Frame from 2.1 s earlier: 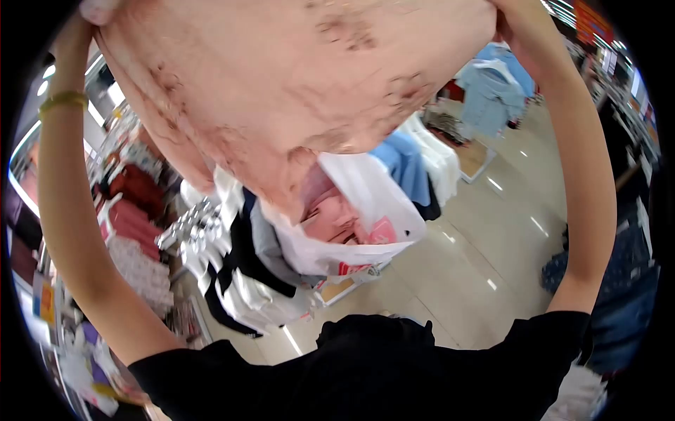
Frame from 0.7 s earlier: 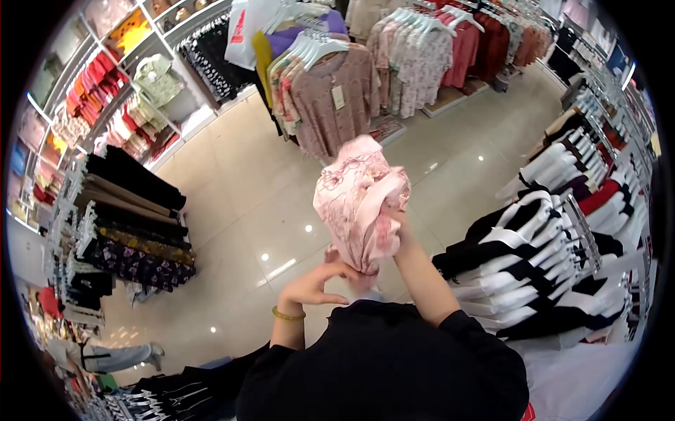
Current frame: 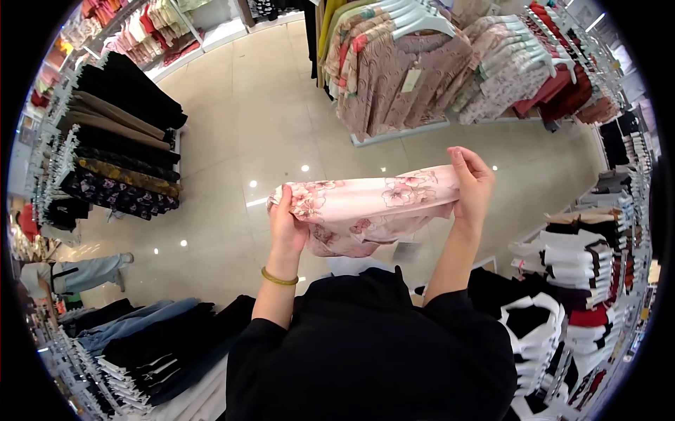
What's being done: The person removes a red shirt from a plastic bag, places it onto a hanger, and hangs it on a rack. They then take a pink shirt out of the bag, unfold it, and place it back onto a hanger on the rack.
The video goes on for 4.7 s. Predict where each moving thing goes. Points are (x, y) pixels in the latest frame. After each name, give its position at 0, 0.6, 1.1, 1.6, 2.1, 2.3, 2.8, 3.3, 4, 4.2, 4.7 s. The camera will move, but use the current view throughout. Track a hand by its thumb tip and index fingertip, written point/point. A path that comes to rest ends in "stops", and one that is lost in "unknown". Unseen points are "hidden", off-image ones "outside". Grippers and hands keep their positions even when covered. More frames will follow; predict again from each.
pink floral shirt: (369, 208) (410, 97) (444, 70) (490, 57) (521, 129) (538, 164) (542, 206) (463, 248) (351, 385) outside outside
left hand: (286, 185)/(298, 181) (403, 129)/(396, 104) (450, 35)/(452, 29) (484, 31)/(486, 26) (542, 119)/(545, 118) (548, 140)/(551, 138) (560, 188)/(568, 190) (501, 244)/(504, 252) (394, 386)/(384, 388) outside outside
right hand: (456, 150)/(453, 146) (409, 102)/(412, 88) (459, 116)/(462, 111) (508, 125)/(511, 124) (510, 167)/(517, 165) (529, 215)/(535, 214) (495, 226)/(506, 223) (419, 248)/(430, 255) (291, 389)/(303, 388) outside outside

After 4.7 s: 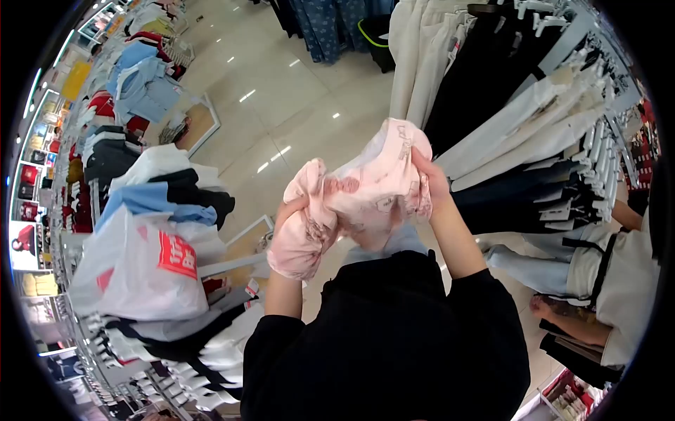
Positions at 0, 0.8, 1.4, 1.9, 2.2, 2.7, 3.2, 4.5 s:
pink floral shirt: (359, 200) (249, 14) (159, 52) (134, 85) (121, 114) (95, 164) (88, 185) (70, 273)
left hand: (298, 191)/(316, 177) (173, 54)/(179, 54) (120, 93)/(125, 93) (126, 99)/(129, 99) (120, 115)/(120, 116) (113, 164)/(113, 162) (115, 213)/(116, 212) (71, 272)/(70, 272)
right hand: (423, 144)/(391, 142) outside (187, 11)/(185, 16) (136, 75)/(134, 76) (123, 113)/(121, 117) (82, 157)/(81, 158) (69, 178)/(70, 180) (69, 273)/(69, 274)

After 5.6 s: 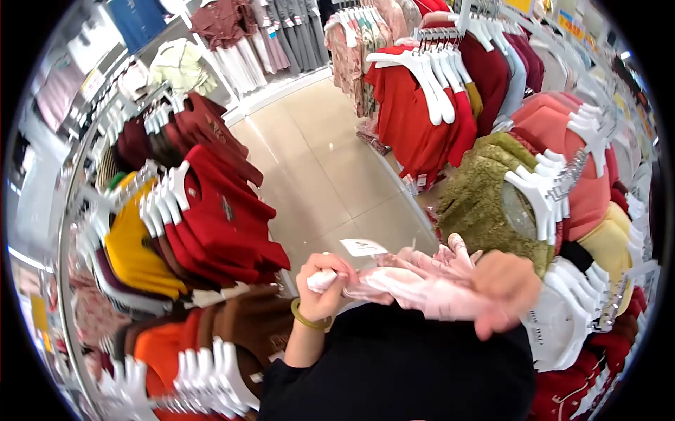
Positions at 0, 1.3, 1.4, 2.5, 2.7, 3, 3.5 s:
pink floral shirt: (417, 284) (302, 24) (301, 22) (304, 18) (310, 12) (307, 11) (297, 18)
left hand: (346, 271)/(342, 270) (279, 41)/(280, 40) (279, 36)/(281, 34) (292, 6)/(302, 3) (288, 9)/(294, 3) (285, 8)/(290, 7) (283, 14)/(285, 10)
right hand: (475, 328)/(489, 322) (320, 6)/(320, 4) (322, 8)/(323, 6) (314, 26)/(317, 25) (323, 15)/(333, 13) (329, 10)/(333, 9) (313, 25)/(319, 20)

